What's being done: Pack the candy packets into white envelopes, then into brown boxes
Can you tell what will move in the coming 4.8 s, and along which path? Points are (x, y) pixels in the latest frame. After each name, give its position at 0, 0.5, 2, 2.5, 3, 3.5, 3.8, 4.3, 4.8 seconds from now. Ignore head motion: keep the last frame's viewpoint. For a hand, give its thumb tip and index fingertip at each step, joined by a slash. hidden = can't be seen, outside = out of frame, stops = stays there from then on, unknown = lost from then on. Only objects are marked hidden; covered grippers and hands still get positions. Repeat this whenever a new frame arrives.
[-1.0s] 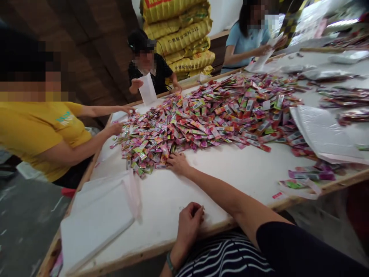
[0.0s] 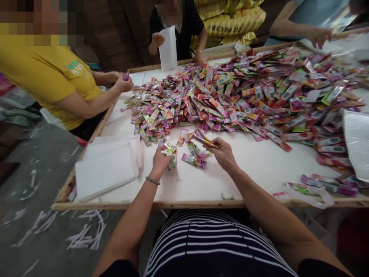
white padded envelope: (106, 172) (106, 172) (106, 172) (106, 172) (100, 177) (134, 180) (137, 176) (129, 167) (139, 182)
bunch of candy packets: (195, 149) (189, 184) (194, 187) (189, 185) (183, 185) (193, 164) (178, 170) (190, 173) (180, 164)
left hand: (169, 160)/(165, 152) (190, 196)/(195, 190) (187, 176)/(189, 177) (188, 188)/(189, 168) (132, 165)/(125, 164) (156, 182)/(159, 179) (162, 173)/(165, 171) (174, 179)/(177, 177) (172, 167)/(168, 164)
right hand: (204, 146)/(208, 148) (193, 180)/(190, 181) (202, 153)/(197, 150) (192, 198)/(184, 176) (196, 188)/(178, 184) (194, 173)/(189, 157) (186, 176)/(174, 171) (180, 176)/(178, 169) (171, 167)/(169, 152)

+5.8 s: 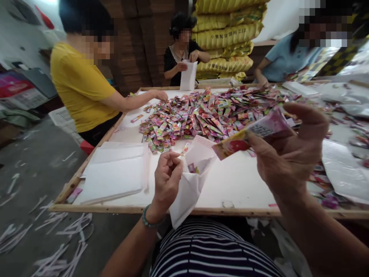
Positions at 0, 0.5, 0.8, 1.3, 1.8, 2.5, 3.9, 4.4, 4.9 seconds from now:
white padded envelope: (190, 181) (191, 176) (171, 178) (157, 180) (162, 179) stops
bunch of candy packets: hidden hidden hidden (201, 148) (211, 162) (207, 176) (208, 190) (212, 193) (208, 192)
right hand: (239, 142)/(261, 120) (188, 166)/(187, 166) (209, 135)/(208, 135) (213, 154)/(207, 152) (229, 172)/(223, 171) (218, 164)/(219, 168) (221, 180)/(218, 182) (221, 177)/(213, 175) (223, 166)/(235, 155)

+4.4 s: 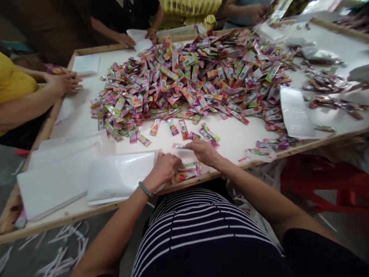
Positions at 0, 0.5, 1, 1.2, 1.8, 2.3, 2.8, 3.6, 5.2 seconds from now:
white padded envelope: (122, 178) (122, 178) (122, 178) (122, 178) (122, 178) (122, 178) (123, 182) (119, 185) (135, 176)
bunch of candy packets: (187, 169) (183, 169) (183, 169) (183, 169) (181, 170) (178, 167) (181, 161) (176, 160) (175, 154)
left hand: (176, 168)/(181, 168) (173, 152)/(174, 149) (178, 136)/(178, 133) (181, 148)/(184, 149) (174, 176)/(173, 166) (170, 180)/(173, 175) (148, 184)/(151, 178) (147, 189)/(146, 169) (172, 173)/(169, 144)
right hand: (193, 151)/(185, 152) (194, 140)/(205, 124) (206, 136)/(207, 136) (198, 129)/(198, 127) (181, 179)/(173, 163) (184, 176)/(173, 160) (189, 170)/(177, 158) (188, 168)/(173, 153) (177, 164)/(179, 165)

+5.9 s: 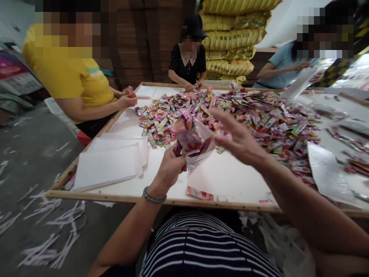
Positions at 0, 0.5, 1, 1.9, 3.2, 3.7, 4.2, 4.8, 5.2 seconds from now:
white padded envelope: (196, 146) (198, 152) (172, 154) (202, 194) (210, 138) (203, 135) (211, 139) (232, 162) (233, 162)
bunch of candy packets: (188, 135) (196, 140) (173, 138) (196, 188) (205, 146) (202, 140) (211, 136) (227, 166) hidden
left hand: (193, 157)/(192, 148) (198, 154)/(198, 139) (173, 154)/(173, 135) (183, 192)/(194, 170) (207, 153)/(201, 136) (203, 157)/(191, 137) (205, 167)/(200, 151) (221, 182)/(212, 148) (225, 183)/(222, 170)
right hand: (212, 133)/(204, 116) (209, 138)/(206, 136) (219, 124)/(213, 127) (207, 187)/(204, 186) unknown

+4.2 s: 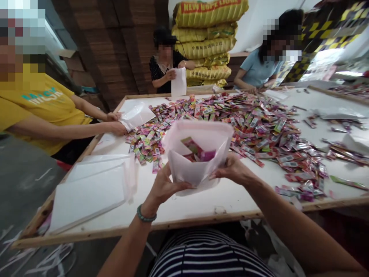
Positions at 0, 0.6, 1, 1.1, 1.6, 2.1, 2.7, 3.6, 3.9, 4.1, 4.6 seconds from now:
white padded envelope: (197, 155) (221, 179) (222, 177) (224, 180) (223, 176) (212, 206) (213, 205) (210, 200) (211, 203) stops
bunch of candy packets: (198, 151) (218, 183) hidden hidden hidden hidden hidden hidden hidden hidden hidden
white adhesive backing strip: hidden hidden hidden hidden hidden (208, 163) (273, 163) hidden hidden hidden hidden
left hand: (195, 188)/(189, 168) (214, 202)/(201, 163) (219, 202)/(215, 185) (215, 197)/(216, 187) (206, 171)/(208, 176) (196, 170)/(195, 166) (197, 171)/(198, 169) (192, 175)/(195, 170) (190, 185)/(196, 181) (188, 187)/(191, 180) (191, 196)/(191, 204)
right hand: (207, 178)/(203, 170) (235, 192)/(231, 167) (213, 204)/(219, 195) (212, 203)/(218, 196) (230, 171)/(226, 167) (219, 166)/(219, 165) (267, 158)/(265, 163) (220, 174)/(215, 175) (226, 188)/(217, 185) (234, 204)/(220, 192) (191, 197)/(188, 197)

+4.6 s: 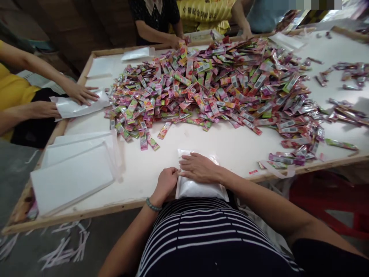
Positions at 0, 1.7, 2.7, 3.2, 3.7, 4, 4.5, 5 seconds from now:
bunch of candy packets: hidden (197, 118) (186, 143) (184, 153) (181, 169) (188, 166) (190, 178) (191, 179)
left hand: (180, 171)/(180, 178) (180, 176)/(181, 179) (165, 151)/(171, 150) (182, 162)/(184, 163) (167, 176)/(170, 174) (176, 171)/(177, 172) (184, 184)/(187, 180) (188, 149)/(185, 147)
right hand: (179, 174)/(177, 173) (192, 120)/(194, 115) (204, 130)/(204, 128) (188, 148)/(185, 146) (174, 141)/(176, 140) (184, 141)/(181, 141) (191, 174)/(185, 171) (207, 147)/(203, 141)

